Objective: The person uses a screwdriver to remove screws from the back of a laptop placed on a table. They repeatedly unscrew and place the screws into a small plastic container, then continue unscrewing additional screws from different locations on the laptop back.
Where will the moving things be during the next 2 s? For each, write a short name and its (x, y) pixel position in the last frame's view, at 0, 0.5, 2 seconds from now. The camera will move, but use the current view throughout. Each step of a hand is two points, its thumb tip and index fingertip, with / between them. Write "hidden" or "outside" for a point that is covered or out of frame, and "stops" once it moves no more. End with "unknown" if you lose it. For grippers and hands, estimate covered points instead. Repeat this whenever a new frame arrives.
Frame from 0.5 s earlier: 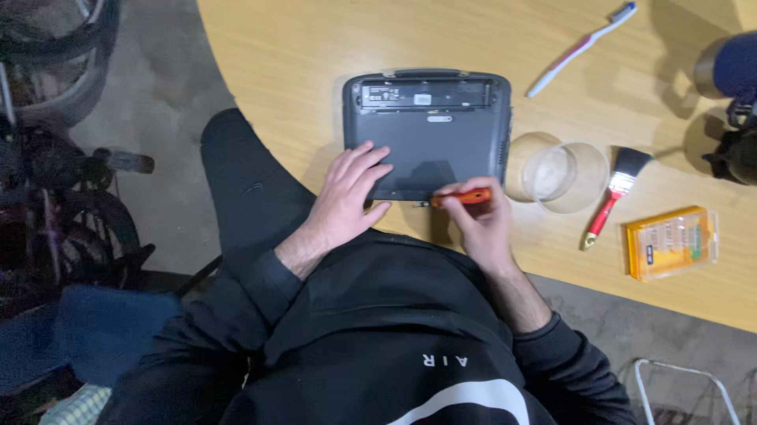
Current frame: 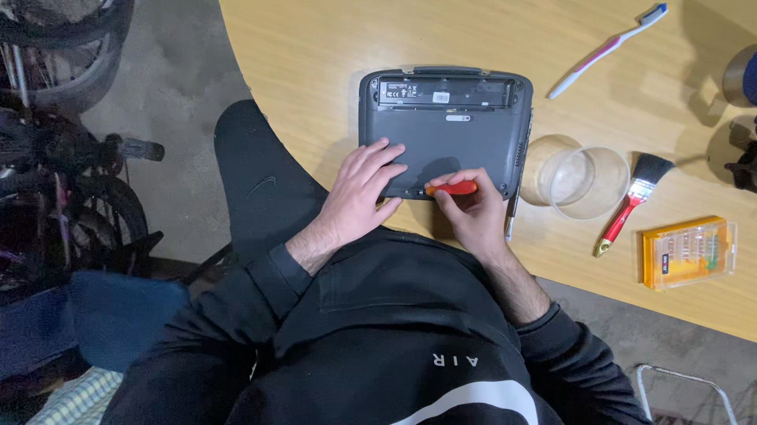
left hand: (398, 199)/(406, 166) (400, 196)/(399, 194) (398, 200)/(407, 192)

